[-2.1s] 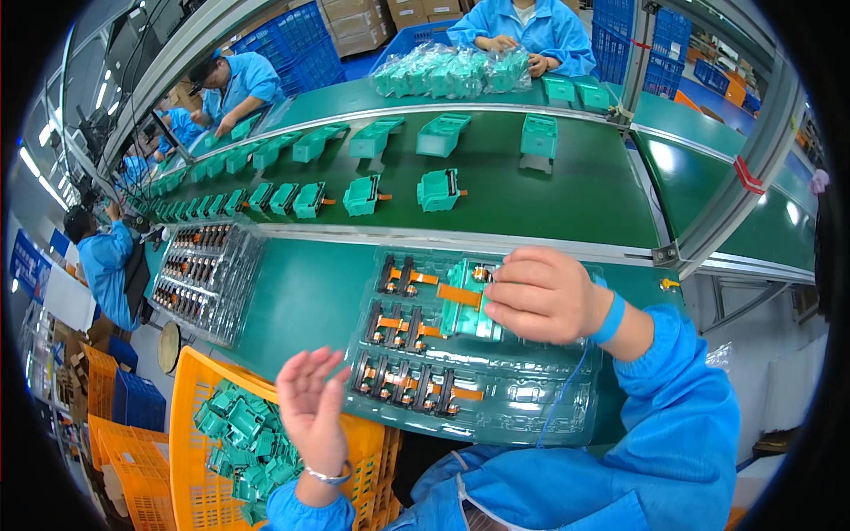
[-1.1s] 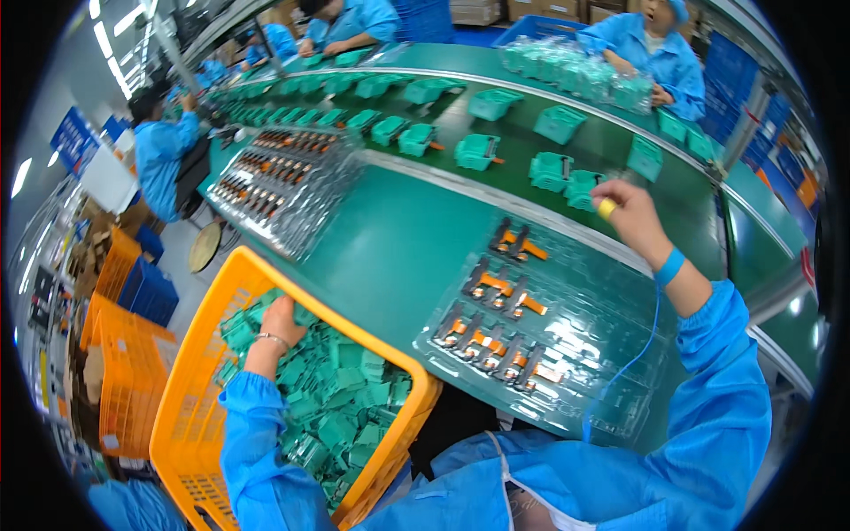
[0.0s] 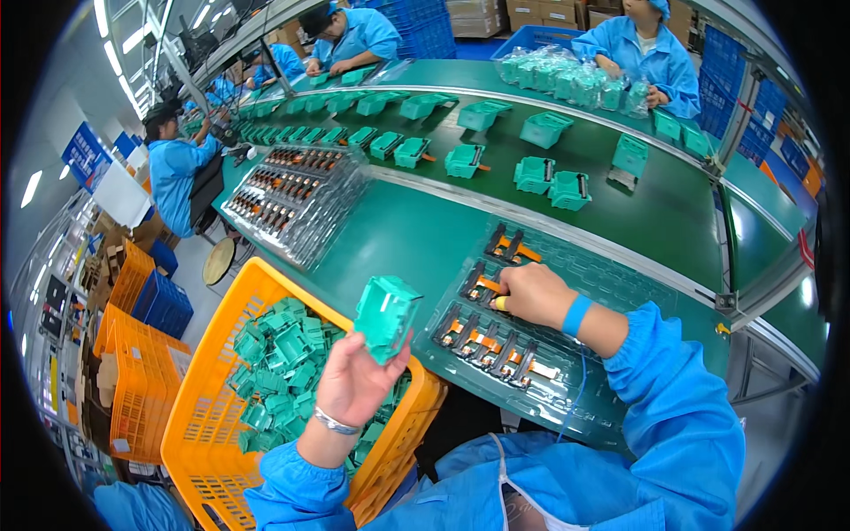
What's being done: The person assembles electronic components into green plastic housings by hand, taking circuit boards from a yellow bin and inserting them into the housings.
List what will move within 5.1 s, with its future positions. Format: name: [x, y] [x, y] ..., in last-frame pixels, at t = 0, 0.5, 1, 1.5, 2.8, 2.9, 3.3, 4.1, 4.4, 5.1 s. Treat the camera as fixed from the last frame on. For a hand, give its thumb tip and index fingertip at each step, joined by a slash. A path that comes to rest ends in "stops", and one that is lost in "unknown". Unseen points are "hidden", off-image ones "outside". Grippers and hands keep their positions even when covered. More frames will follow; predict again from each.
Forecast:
green plastic housing: [386, 316] [486, 289] [524, 291] [538, 305] [559, 323] [561, 323] [566, 331] [613, 341] [618, 203] [591, 188]
black component with orange ribbon: [503, 295] [547, 277] [572, 290] [556, 296] [564, 324] [567, 322] [568, 330] [605, 323] [634, 206] [606, 186]
left hand: [360, 333]/[381, 314] [454, 318]/[459, 293] [492, 334]/[483, 317] [514, 352]/[498, 340] [528, 375]/[510, 358] [529, 375]/[509, 359] [530, 380]/[513, 365] [547, 388]/[550, 366] [441, 346]/[434, 325] [292, 360]/[283, 351]
right hand: [499, 302]/[510, 295] [552, 285]/[553, 268] [576, 301]/[576, 285] [558, 313]/[566, 304] [557, 334]/[561, 320] [559, 335]/[561, 318] [558, 345]/[565, 328] [607, 349]/[609, 340] [626, 208]/[634, 203] [544, 236]/[543, 236]

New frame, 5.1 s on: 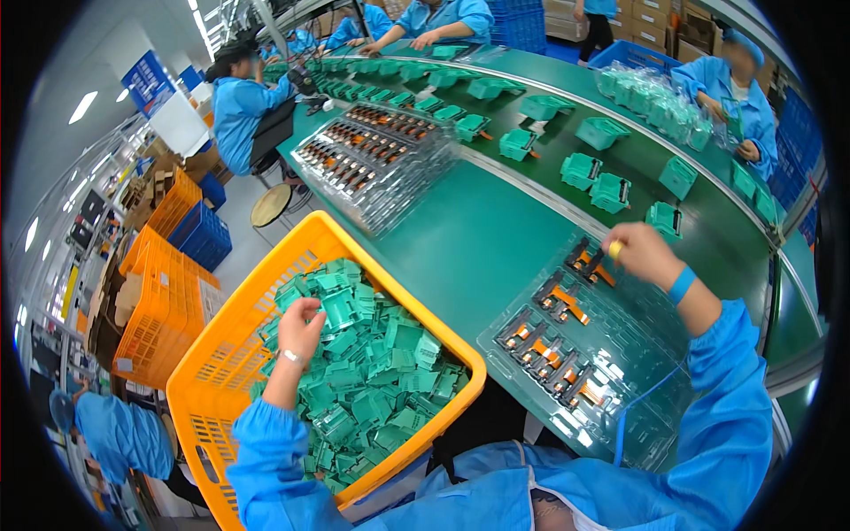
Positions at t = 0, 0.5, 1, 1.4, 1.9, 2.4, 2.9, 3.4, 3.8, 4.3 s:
green plastic housing: hidden [315, 294] [356, 286] [588, 328] [603, 341] [612, 353] [623, 366] [675, 368] [694, 296] [672, 227]
black component with orange ribbon: [594, 264] [596, 264] [651, 302] [692, 333] [655, 335] [640, 347] [635, 362] [691, 354] [709, 283] [687, 229]
left hand: [323, 315]/[316, 304] [325, 310]/[324, 296] [338, 276]/[348, 265] [563, 326]/[568, 319] [580, 362]/[554, 331] [587, 375]/[564, 341] [594, 391]/[574, 353] [597, 415]/[600, 372] [441, 340]/[426, 313] [322, 347]/[307, 335]
right hand: [610, 253]/[609, 252] [598, 261]/[606, 262] [642, 303]/[642, 294] [677, 332]/[675, 314] [634, 353]/[641, 341] [622, 352]/[624, 344] [616, 372]/[622, 359] [663, 378]/[674, 368] [695, 309]/[700, 302] [684, 225]/[688, 227]

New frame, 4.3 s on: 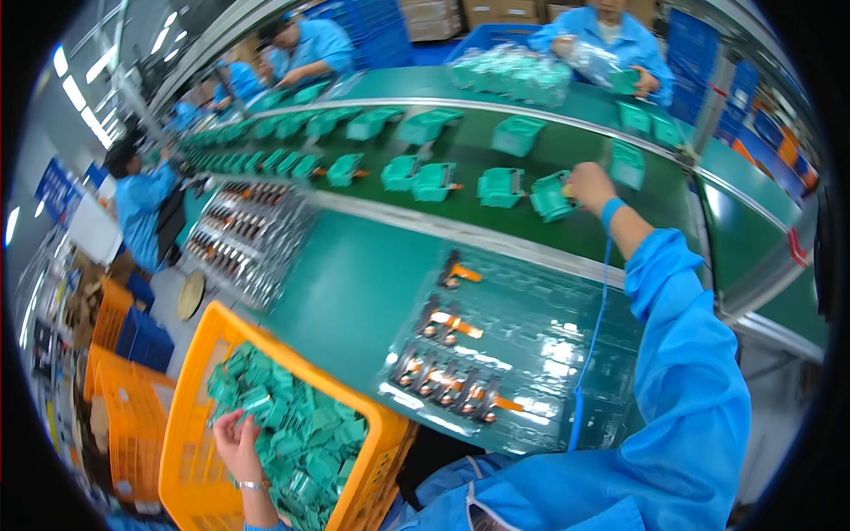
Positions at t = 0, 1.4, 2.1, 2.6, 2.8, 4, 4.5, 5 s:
green plastic housing: [552, 195] [521, 194] stops
black component with orange ribbon: [570, 191] [537, 190] stops
green plastic housing: hidden [225, 377] [415, 351] [458, 349] [458, 349] [489, 378] [547, 392] [579, 215]
black component with orange ribbon: [450, 269] [442, 271] [537, 282] [540, 350] [523, 348] [522, 371] [560, 376] [596, 214]
left hand: [247, 422]/[232, 415] [230, 390]/[220, 383] [410, 371]/[421, 342] [444, 374]/[439, 350] [450, 380]/[437, 362] [488, 417]/[463, 398] [513, 443]/[502, 385] [315, 393]/[294, 372]
right hand: [567, 188]/[573, 188] [433, 283]/[440, 266] [553, 283]/[528, 276] [539, 366]/[547, 345] [525, 368]/[540, 354] [513, 382]/[528, 368] [573, 402]/[573, 389] [592, 215]/[598, 211]

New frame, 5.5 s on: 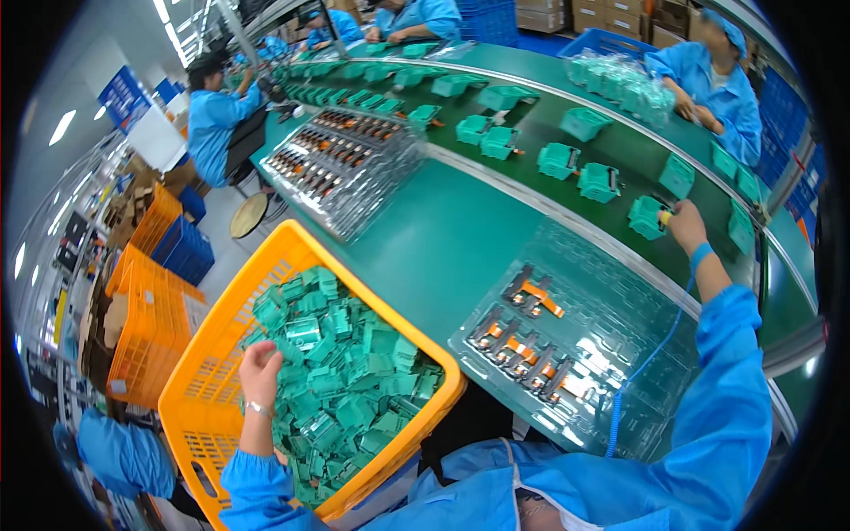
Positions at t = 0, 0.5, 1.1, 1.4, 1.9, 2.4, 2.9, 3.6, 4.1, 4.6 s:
green plastic housing: hidden [329, 300] [292, 308] [323, 315] [533, 352] [542, 364] [554, 370] [559, 372] [568, 381] [598, 388]
black component with orange ribbon: [537, 296] [537, 296] [535, 297] [536, 299] [648, 301] [605, 347] [596, 352] [592, 360] [595, 369] [631, 364]
left hand: [278, 355]/[270, 345] [364, 325]/[334, 295] [278, 315]/[275, 302] [304, 307]/[315, 287] [531, 370]/[532, 322] [545, 374]/[540, 331] [555, 385]/[550, 335] [560, 381]/[559, 338] [568, 390]/[572, 351] [583, 418]/[587, 348]
right hand: [661, 213]/[668, 213] [612, 302]/[609, 294] [518, 310]/[516, 298] [518, 320]/[537, 310] [649, 308]/[639, 289] [603, 366]/[607, 351] [599, 367]/[600, 355] [592, 368]/[596, 358] [593, 381]/[597, 368] [629, 386]/[637, 378]

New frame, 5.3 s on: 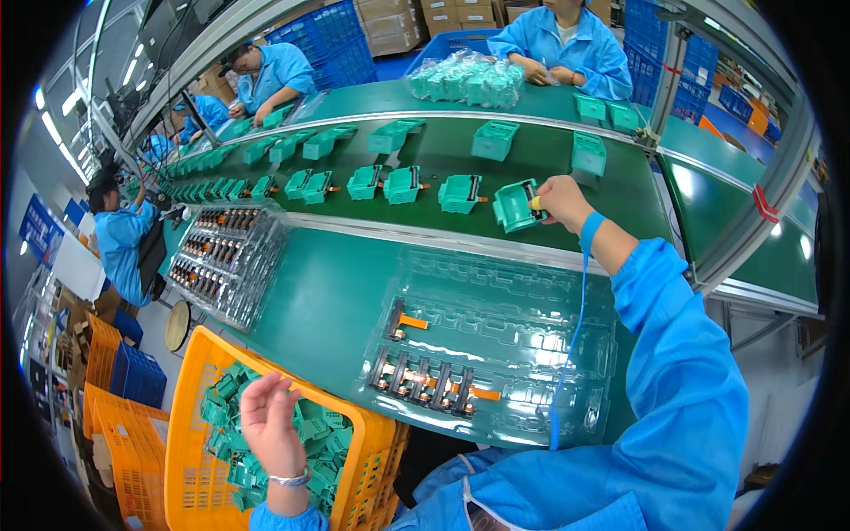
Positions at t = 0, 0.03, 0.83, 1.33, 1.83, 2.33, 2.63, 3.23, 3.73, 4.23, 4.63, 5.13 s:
green plastic housing: [517, 206] [513, 205] [482, 203] stops
black component with orange ribbon: [534, 200] [530, 200] [498, 197] stops
green plastic housing: hidden hidden [206, 403] [214, 407] [247, 417] [348, 394] [416, 371] [445, 370] [460, 381] [473, 388] [482, 391] [533, 320]
black component with orange ribbon: [394, 319] [394, 319] [394, 319] [394, 319] [398, 325] [445, 282] [494, 303] [490, 352] [487, 356] [495, 371] [506, 372] [549, 292]
left hand: [279, 396]/[267, 382] [268, 402]/[257, 389] [211, 407]/[200, 396] [226, 412]/[197, 400] [213, 429]/[233, 399] [333, 421]/[330, 367] [407, 400]/[396, 353] [450, 408]/[418, 357] [462, 419]/[435, 364] [473, 427]/[449, 369] [482, 433]/[457, 371] [395, 409]/[391, 379]
right hand: [529, 206]/[534, 202] [525, 204]/[531, 202] [507, 242]/[501, 234] [468, 351]/[462, 341] [394, 338]/[401, 316] [479, 271]/[459, 268] [511, 296]/[496, 298] [497, 369]/[506, 357] [495, 366]/[499, 355] [496, 384]/[494, 370] [506, 384]/[504, 369] [562, 309]/[557, 302]

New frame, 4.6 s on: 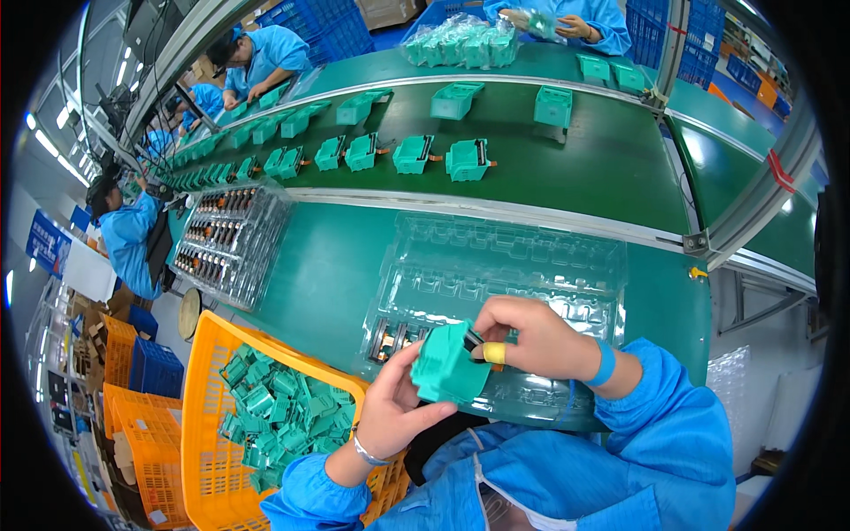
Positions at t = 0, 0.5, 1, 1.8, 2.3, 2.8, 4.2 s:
green plastic housing: [450, 365] [499, 288] [522, 160] [503, 162] stops
black component with orange ribbon: [475, 345] [514, 256] [540, 153] [519, 155] stops
green plastic housing: hidden hidden hidden [248, 420] [220, 424] [378, 360] [479, 361]
black component with orange ribbon: [459, 364] [459, 364] [459, 364] [459, 364] [488, 366] [510, 348] [505, 335]
left hand: [453, 410]/[429, 342] [358, 382]/[357, 350] [235, 449]/[229, 441] [269, 417]/[239, 413] [213, 433]/[208, 421] [354, 371]/[371, 326] [473, 393]/[455, 335]
right hand: [483, 357]/[481, 340] [541, 275]/[533, 267] [534, 156]/[540, 152] [514, 377]/[494, 354] [492, 388]/[480, 367] [510, 366]/[520, 351] [522, 349]/[516, 337]

